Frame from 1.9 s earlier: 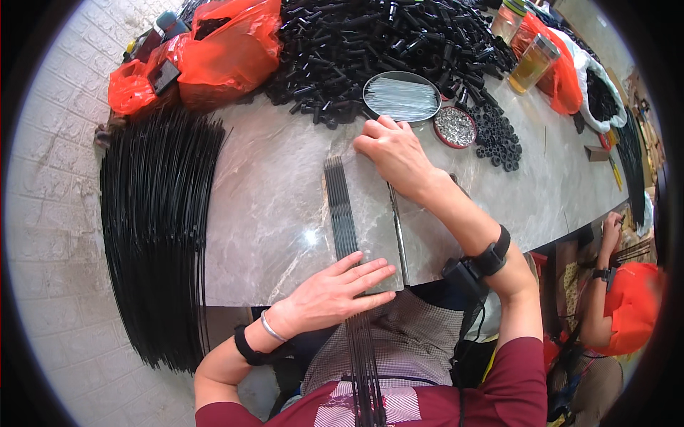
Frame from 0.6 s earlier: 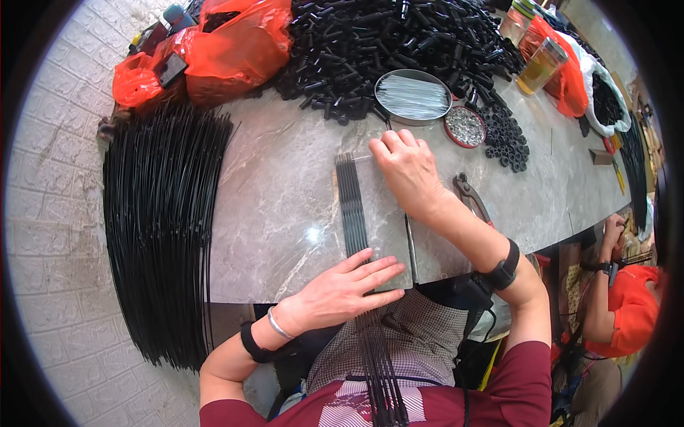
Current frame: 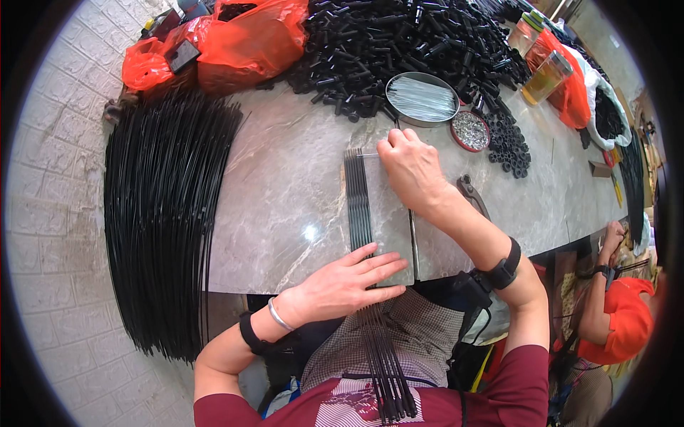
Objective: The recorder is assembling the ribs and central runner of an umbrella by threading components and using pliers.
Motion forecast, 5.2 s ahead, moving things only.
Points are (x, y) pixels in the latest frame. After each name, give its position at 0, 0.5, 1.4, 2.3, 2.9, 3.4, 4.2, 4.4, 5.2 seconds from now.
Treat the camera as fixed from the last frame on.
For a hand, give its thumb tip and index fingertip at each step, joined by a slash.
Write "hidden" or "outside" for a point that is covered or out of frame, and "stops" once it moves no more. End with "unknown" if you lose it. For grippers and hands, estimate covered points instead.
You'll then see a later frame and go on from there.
thin silver wire: (367, 155) (365, 155) (367, 155) (352, 158) stops
right hand: (393, 160)/(391, 156) (391, 160)/(387, 154) (400, 160)/(396, 154) (375, 151)/(377, 147) (434, 109)/(436, 109) (408, 140)/(404, 137) (399, 145)/(394, 141) stops

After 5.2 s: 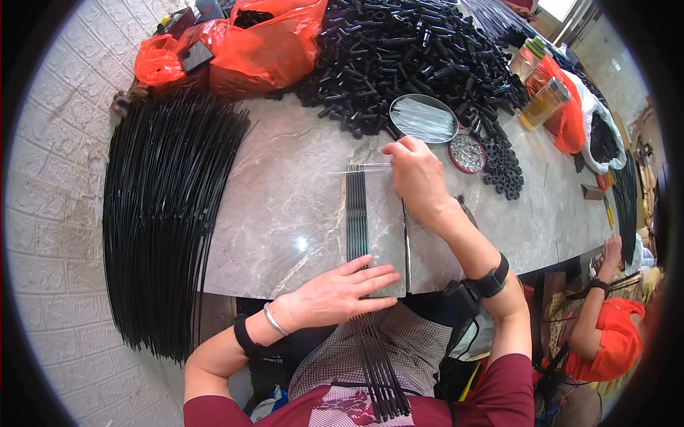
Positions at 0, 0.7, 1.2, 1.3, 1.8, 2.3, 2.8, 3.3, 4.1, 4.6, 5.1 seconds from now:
bundle of black umbrella ribs: (357, 252) (357, 252) (357, 252) (357, 252) (357, 252) (357, 252) (359, 253) (359, 252) (359, 253) (359, 268) (357, 273)
thin silver wire: (356, 172) (356, 172) (356, 172) (356, 172) (356, 172) (356, 172) (356, 172) (356, 172) (357, 178) (358, 189) (353, 193)
thin silver wire: (375, 163) (372, 165) (372, 165) (372, 165) (366, 164) (359, 166) (363, 165) (349, 166) (359, 179) (361, 196) (355, 200)
left hand: (355, 304)/(395, 298) (353, 306)/(395, 298) (355, 305)/(396, 298) (356, 305)/(396, 298) (356, 305)/(396, 297) (356, 305)/(396, 298) (357, 304)/(396, 298) (357, 304)/(396, 297) (366, 299)/(397, 280) (368, 309)/(398, 284) (372, 317)/(397, 297)
right hand: (398, 162)/(392, 157) (399, 167)/(395, 166) (400, 167)/(397, 164) (400, 166)/(396, 164) (392, 166)/(389, 164) (388, 165)/(383, 163) (392, 163)/(383, 154) (394, 180)/(376, 163) (372, 355)/(353, 330) (371, 371)/(352, 358) (367, 376)/(355, 371)

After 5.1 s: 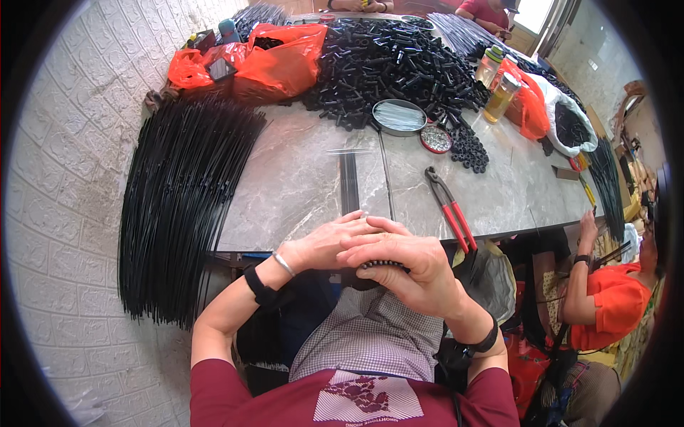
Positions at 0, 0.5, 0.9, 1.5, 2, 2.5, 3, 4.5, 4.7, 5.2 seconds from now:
bundle of black umbrella ribs: (351, 206) (355, 214) (356, 228) (354, 228) (354, 222) (353, 220) (353, 221) (352, 221) (351, 224) (349, 203)
thin silver wire: hidden hidden hidden hidden hidden (400, 249) (398, 248) (391, 248) (376, 251) (341, 252)
left hand: (367, 266)/(386, 246) (366, 280)/(382, 266) (364, 280)/(399, 274) (380, 281)/(398, 266) (376, 257)/(390, 250) (374, 252)/(388, 240) (375, 254)/(388, 241) (378, 261)/(393, 240) (378, 262)/(391, 240) (374, 269)/(387, 238)
right hand: (363, 275)/(352, 263) (363, 279)/(354, 260) (408, 130)/(406, 120) (407, 120)/(408, 119) (444, 242)/(444, 235) (430, 259)/(412, 243) (429, 263)/(415, 246) (413, 256)/(400, 241) (402, 258)/(386, 245) (370, 265)/(349, 248)

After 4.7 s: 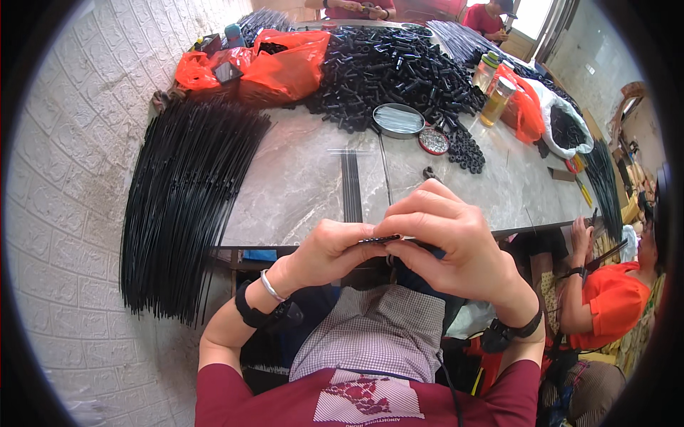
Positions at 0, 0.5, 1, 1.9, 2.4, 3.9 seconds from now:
bundle of black umbrella ribs: (353, 215) (351, 196) (363, 268) (417, 300) (444, 328) (387, 227)
thin silver wire: (348, 154) (347, 152) (350, 159) (362, 228) (376, 271) hidden
thin silver wire: (349, 151) (348, 149) (351, 156) (362, 224) (374, 268) hidden
thin silver wire: (376, 240) (342, 243) (375, 315) (503, 399) (519, 396) hidden
left hand: (378, 254)/(391, 232) (374, 262)/(386, 233) (360, 262)/(386, 254) (349, 269)/(393, 255) (353, 253)/(389, 252) (407, 232)/(378, 196)
right hand: (402, 244)/(386, 230) (371, 252)/(351, 234) (444, 232)/(451, 180) (387, 296)/(377, 270) (409, 334)/(404, 318) (371, 281)/(364, 282)

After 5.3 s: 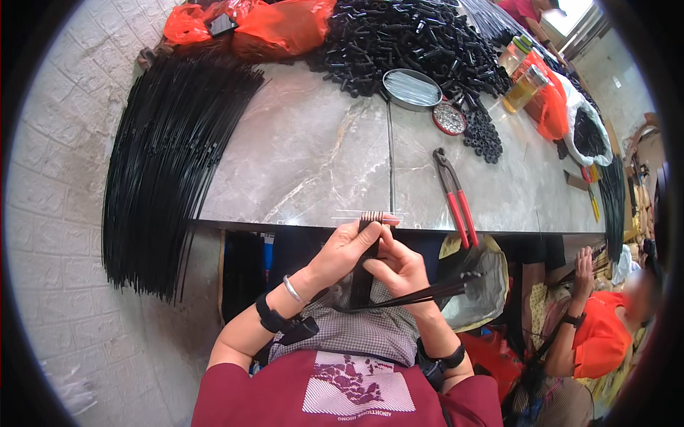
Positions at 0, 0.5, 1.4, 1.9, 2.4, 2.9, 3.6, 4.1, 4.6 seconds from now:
bundle of black umbrella ribs: (361, 286) (365, 288) (369, 285) (377, 282) (384, 279) (387, 284) (378, 300) (378, 292) (375, 292)
thin silver wire: (363, 218) (372, 217) (381, 216) (389, 216) (398, 218) (406, 217) (393, 225) (394, 217) (388, 219)
thin silver wire: (370, 211) (379, 211) (388, 210) (395, 210) (407, 211) (413, 213) (400, 218) (400, 211) (395, 212)
black plastic umbrella runner: hidden hidden hidden hidden hidden (345, 124) (358, 210) (361, 205) (350, 197)
left hand: (378, 223)/(393, 237) (367, 241)/(365, 238) (349, 229)/(343, 230) (348, 76)/(350, 64) (296, 66)/(287, 63) (335, 128)/(338, 123) (352, 220)/(364, 205) (359, 216)/(367, 205) (344, 198)/(361, 195)
right hand: (368, 263)/(369, 241) (368, 252)/(362, 245) (367, 254)/(370, 245) (375, 253)/(380, 245) (384, 251)/(389, 244) (392, 254)/(396, 244) (381, 264)/(383, 254) (378, 258)/(379, 247) (375, 257)/(378, 248)

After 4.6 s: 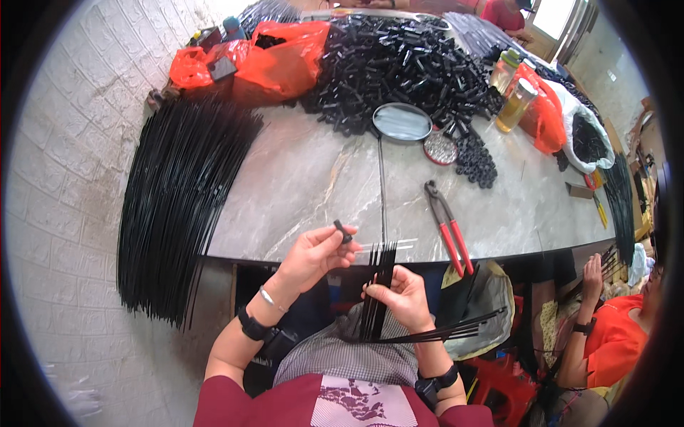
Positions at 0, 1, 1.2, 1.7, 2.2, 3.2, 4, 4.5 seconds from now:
thin silver wire: (383, 250) (380, 249) (380, 249) (377, 249) (375, 249) (371, 250) (361, 257) (360, 256)
thin silver wire: (389, 243) (388, 241) (388, 242) (385, 241) (382, 241) (377, 242) (363, 251) (363, 251)
black plastic umbrella runner: (343, 232) (352, 236) (350, 235) (354, 238) (358, 239) (355, 242) (350, 248) (351, 246)
left hand: (337, 233)/(354, 229) (347, 238)/(358, 233) (345, 236)/(355, 230) (348, 239)/(358, 238) (352, 239)/(362, 240) (355, 257)/(360, 243) (348, 263)/(359, 249) (348, 261)/(356, 246)

